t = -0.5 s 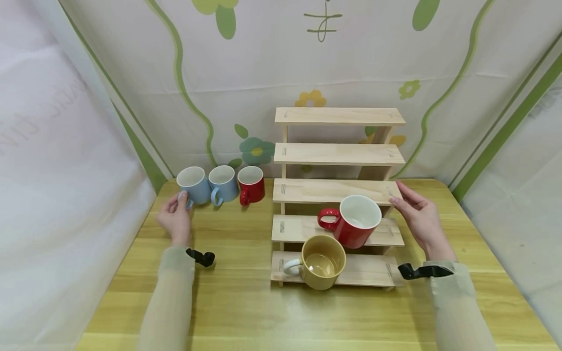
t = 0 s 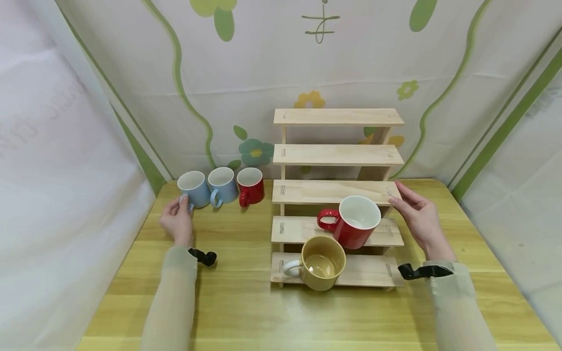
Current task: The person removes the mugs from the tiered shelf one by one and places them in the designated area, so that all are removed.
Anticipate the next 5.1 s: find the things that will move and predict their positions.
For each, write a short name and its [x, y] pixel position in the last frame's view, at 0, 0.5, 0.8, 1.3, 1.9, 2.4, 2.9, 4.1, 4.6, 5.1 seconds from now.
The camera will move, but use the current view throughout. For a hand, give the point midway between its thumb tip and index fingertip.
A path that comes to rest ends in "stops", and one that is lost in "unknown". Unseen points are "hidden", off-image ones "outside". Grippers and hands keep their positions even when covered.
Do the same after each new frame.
left hand: [182, 196] [181, 196] [182, 197] [164, 190] [176, 168] [231, 169] [280, 187] [327, 220] [331, 218] [335, 217]

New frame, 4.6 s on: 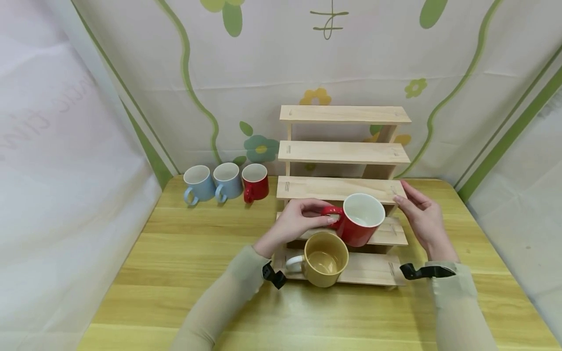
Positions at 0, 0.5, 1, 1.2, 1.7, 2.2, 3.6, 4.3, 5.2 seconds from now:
red mug: [360, 219] [360, 220] [360, 220] [360, 220] [361, 220] [363, 218] [319, 188] [261, 182] [208, 186]
left hand: [335, 215] [339, 214] [340, 214] [340, 214] [340, 215] [340, 215] [293, 191] [237, 190] [187, 198]

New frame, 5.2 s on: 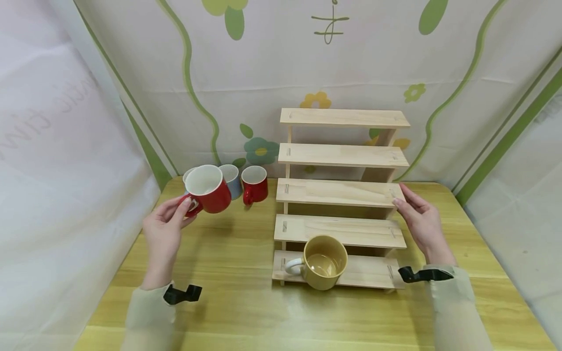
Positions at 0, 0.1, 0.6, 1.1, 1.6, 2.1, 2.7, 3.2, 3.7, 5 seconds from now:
red mug: [208, 188] [203, 190] [190, 203] [186, 215] [180, 220] [173, 218] stops
left hand: [186, 199] [182, 201] [171, 214] [169, 224] [166, 229] [157, 229] [154, 227] [149, 211] [195, 202] [289, 247]

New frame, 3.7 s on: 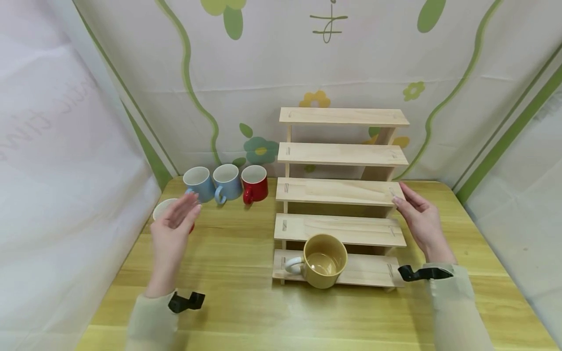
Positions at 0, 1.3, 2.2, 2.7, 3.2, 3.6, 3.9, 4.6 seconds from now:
yellow mug with white handle: [324, 260] [324, 260] [324, 260] [324, 261] [324, 261] [324, 261] [323, 260] [306, 249]
left hand: [195, 202] [289, 246] [301, 267] [301, 265] [301, 266] [300, 266] [300, 266] [279, 255]

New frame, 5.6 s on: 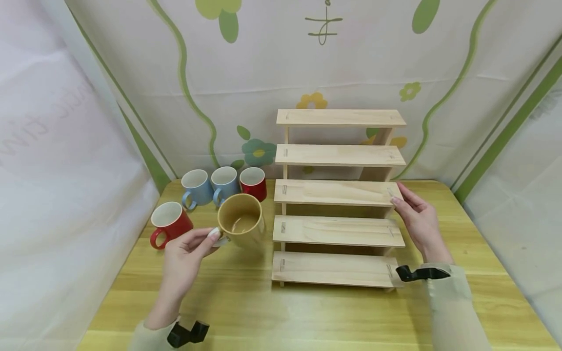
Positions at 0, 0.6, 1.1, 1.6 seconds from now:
yellow mug with white handle: [241, 219] [218, 217] [207, 222] [202, 221]
left hand: [216, 235] [196, 233] [189, 237] [186, 235]

